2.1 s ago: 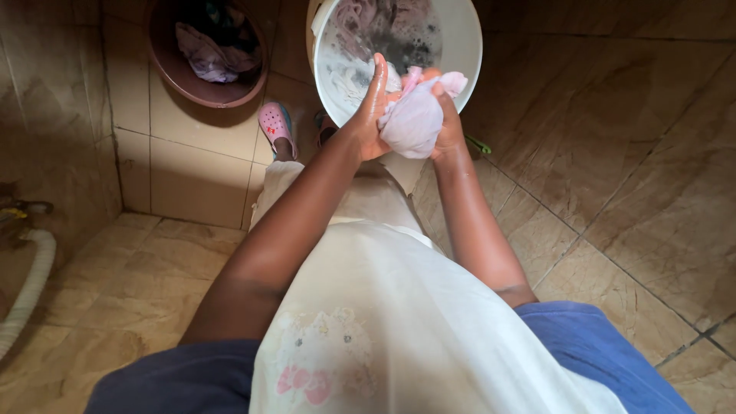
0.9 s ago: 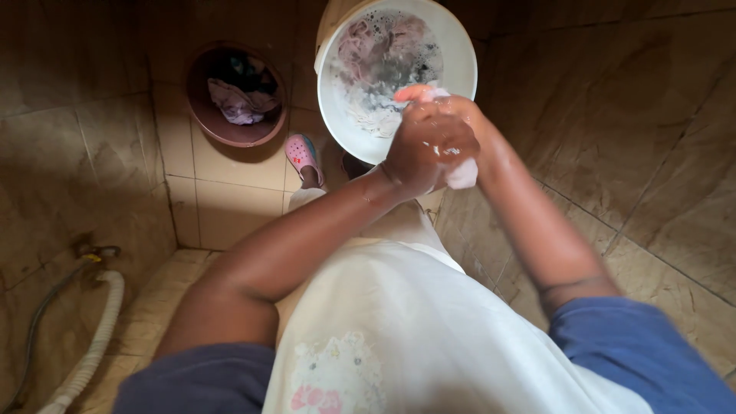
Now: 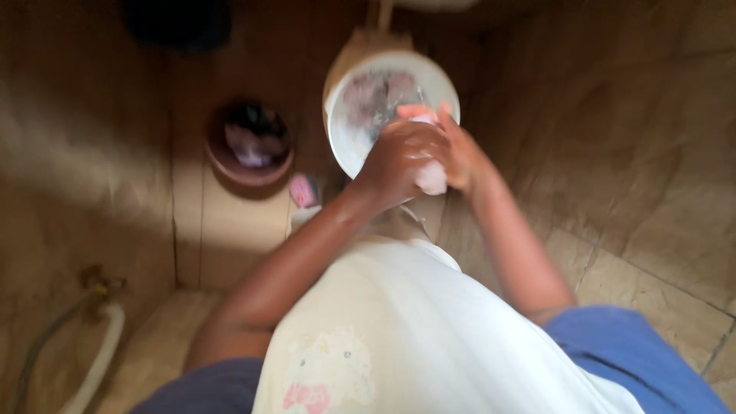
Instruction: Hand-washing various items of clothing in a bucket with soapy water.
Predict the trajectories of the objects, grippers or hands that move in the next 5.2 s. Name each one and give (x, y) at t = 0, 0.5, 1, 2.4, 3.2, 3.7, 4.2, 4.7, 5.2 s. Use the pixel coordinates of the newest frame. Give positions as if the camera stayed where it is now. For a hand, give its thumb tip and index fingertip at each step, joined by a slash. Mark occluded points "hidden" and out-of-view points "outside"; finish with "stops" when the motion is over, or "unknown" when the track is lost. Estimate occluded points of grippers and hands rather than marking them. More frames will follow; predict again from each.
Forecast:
pale pink garment: (429, 161) (461, 70) outside (277, 3) (227, 52) (266, 38) (328, 34) (309, 73) (266, 26)
left hand: (430, 175)/(442, 164) (465, 115)/outside outside outside outside (262, 67)/(242, 2) (166, 52)/(267, 6) (153, 95)/(232, 57) (169, 116)/(152, 102)
right hand: (429, 122)/(399, 119) (543, 15)/(495, 36) outside outside (256, 41)/(250, 32) outside outside (366, 72)/(366, 64) outside

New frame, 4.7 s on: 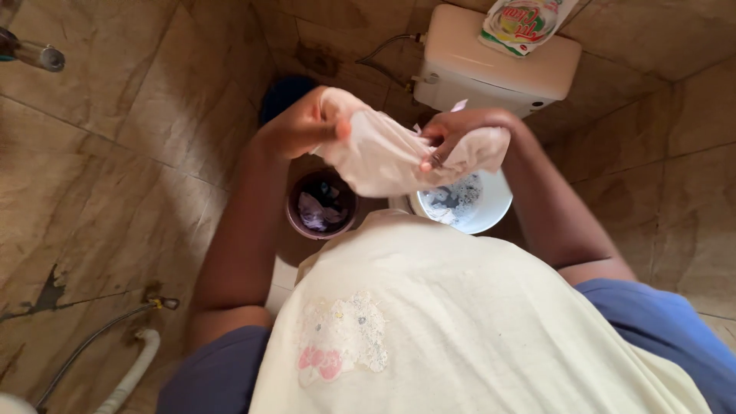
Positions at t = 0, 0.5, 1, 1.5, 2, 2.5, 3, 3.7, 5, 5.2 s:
pale pink garment: (393, 152) (361, 131) (308, 212) (380, 189) (370, 172) (377, 184) (375, 205) (357, 177) (428, 246) (424, 253)
left hand: (341, 132)/(365, 131) (271, 166)/(265, 155) (336, 169)/(326, 163) (341, 236)/(340, 233) (280, 149)/(263, 153) (380, 203)/(358, 192) (323, 237)/(308, 223) (257, 178)/(254, 170) (416, 203)/(435, 218) (416, 196)/(449, 222)
right hand: (421, 162)/(417, 162) (463, 113)/(458, 102) (399, 147)/(389, 129) (417, 142)/(408, 145) (454, 165)/(459, 164) (385, 195)/(365, 153) (421, 157)/(440, 162) (430, 162)/(430, 153) (440, 219)/(437, 198) (439, 226)/(448, 212)

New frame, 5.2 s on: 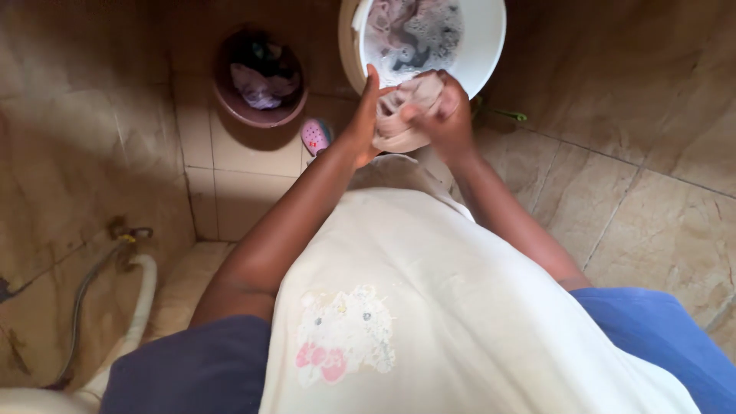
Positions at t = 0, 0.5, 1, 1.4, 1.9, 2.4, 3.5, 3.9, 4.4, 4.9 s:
pale pink garment: (406, 109) (462, 90) (467, 65) (464, 52) (336, 97) (269, 61) stops
white and grey cloth: hidden (408, 67) (408, 67) (408, 67) (408, 67) (408, 67) (408, 67) (408, 52) (412, 28) (432, 55)
left hand: (365, 69)/(422, 88) (527, 66)/(502, 37) (535, 126)/(548, 110) (527, 113)/(534, 101) (333, 78)/(294, 55) (345, 82)/(340, 69) (399, 85)/(398, 72) (392, 87)/(392, 78) (393, 84)/(394, 74) (408, 55)/(413, 57)
right hand: (405, 113)/(417, 81) (551, 39)/(518, 45) (481, 61)/(493, 62) (469, 52)/(475, 42) (372, 58)/(350, 65) (393, 59)/(386, 56) (422, 80)/(415, 68) (426, 67)/(417, 64) (414, 60)/(416, 46) (412, 109)/(428, 85)

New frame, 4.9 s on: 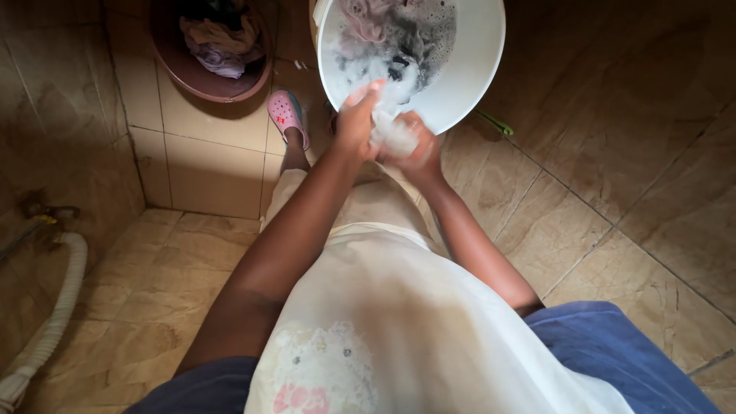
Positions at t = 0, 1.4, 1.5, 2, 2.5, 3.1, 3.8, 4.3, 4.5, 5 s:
white and grey cloth: (391, 121) (378, 127) (396, 114) (403, 107) (394, 95) (399, 88) (240, 57) stops
small dark grey cloth: hidden hidden hidden hidden hidden hidden (348, 88) (348, 88) (382, 83) (374, 127)
left hand: (373, 85)/(381, 81) (380, 78)/(376, 83) (369, 66)/(374, 85) (408, 113)/(419, 106) (422, 114)/(414, 114) (411, 105)/(400, 107) (188, 98)/(168, 98) (304, 121)/(309, 109) (325, 120)/(330, 106) (362, 91)/(339, 95)
right hand: (368, 162)/(388, 138) (369, 167)/(380, 137) (388, 128)/(406, 94) (397, 92)/(406, 57) (373, 55)/(374, 61) (399, 37)/(400, 67) (221, 121)/(215, 101) (380, 73)/(380, 65) (383, 95)/(397, 72) (387, 135)/(390, 120)

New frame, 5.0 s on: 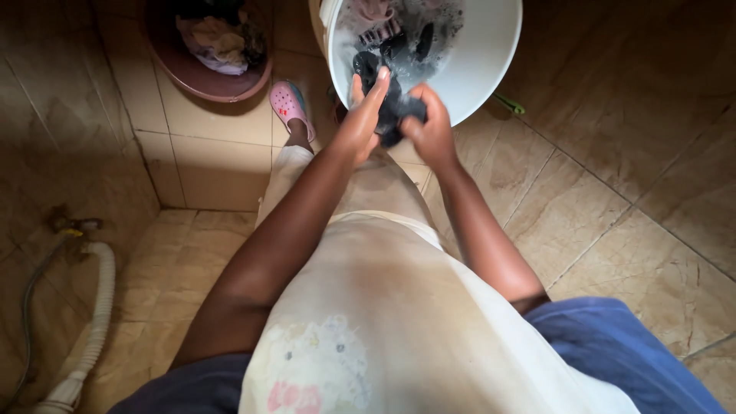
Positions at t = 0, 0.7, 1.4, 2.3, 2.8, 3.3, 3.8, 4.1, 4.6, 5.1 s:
small dark grey cloth: (397, 112) (426, 117) (412, 101) (318, 109) (198, 49) stops
black garment: hidden hidden hidden hidden (369, 62) (397, 59) (386, 69) (370, 131) (393, 104) (386, 105)
left hand: (382, 74)/(356, 80) (432, 91)/(424, 78) (437, 112)/(419, 109) (323, 136)/(311, 100) (220, 95)/(239, 89) (322, 110)/(332, 105) (360, 85)/(359, 86) (374, 63)/(380, 79) (371, 65)/(414, 74) (340, 63)/(394, 90)
right hand: (410, 118)/(412, 103) (427, 94)/(434, 80) (418, 44)/(413, 77) (315, 107)/(300, 79) (296, 110)/(294, 108) (386, 72)/(412, 38) (396, 117)/(415, 119) (382, 197)/(407, 182) (429, 98)/(401, 31) (368, 115)/(404, 109)

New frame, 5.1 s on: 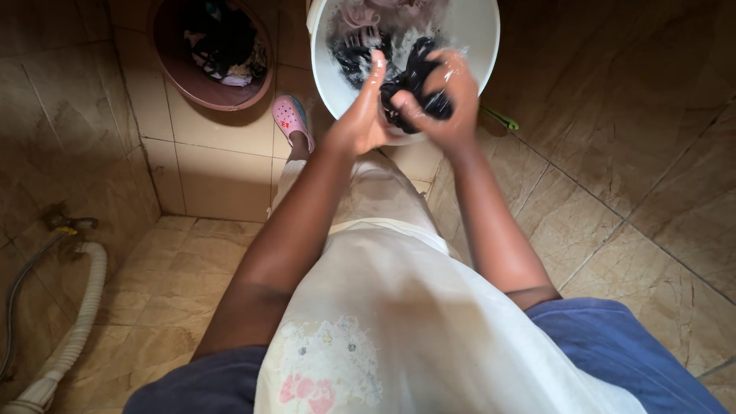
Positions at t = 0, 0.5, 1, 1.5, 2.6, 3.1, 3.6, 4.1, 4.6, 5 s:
black garment: (417, 90) (455, 82) (453, 63) (398, 97) (211, 43) stops
black garment with white trim: (353, 60) (353, 60) (353, 60) (353, 60) (353, 60) (353, 60) (381, 46) (392, 93) (431, 89) (425, 86)
left hand: (370, 53)/(418, 84) (453, 72)/(436, 59) (480, 139)/(481, 137) (428, 149)/(431, 144) (210, 120)/(194, 99) (350, 114)/(354, 100) (372, 111)/(373, 94) (375, 30)/(407, 54) (387, 81)/(403, 84) (413, 90)/(433, 94)
right hand: (398, 101)/(432, 96) (488, 58)/(485, 51) (458, 55)/(431, 58) (362, 93)/(383, 107) (241, 131)/(238, 117) (411, 62)/(418, 53) (410, 69)/(405, 60) (409, 159)/(400, 156) (528, 84)/(522, 69) (444, 65)/(433, 49)

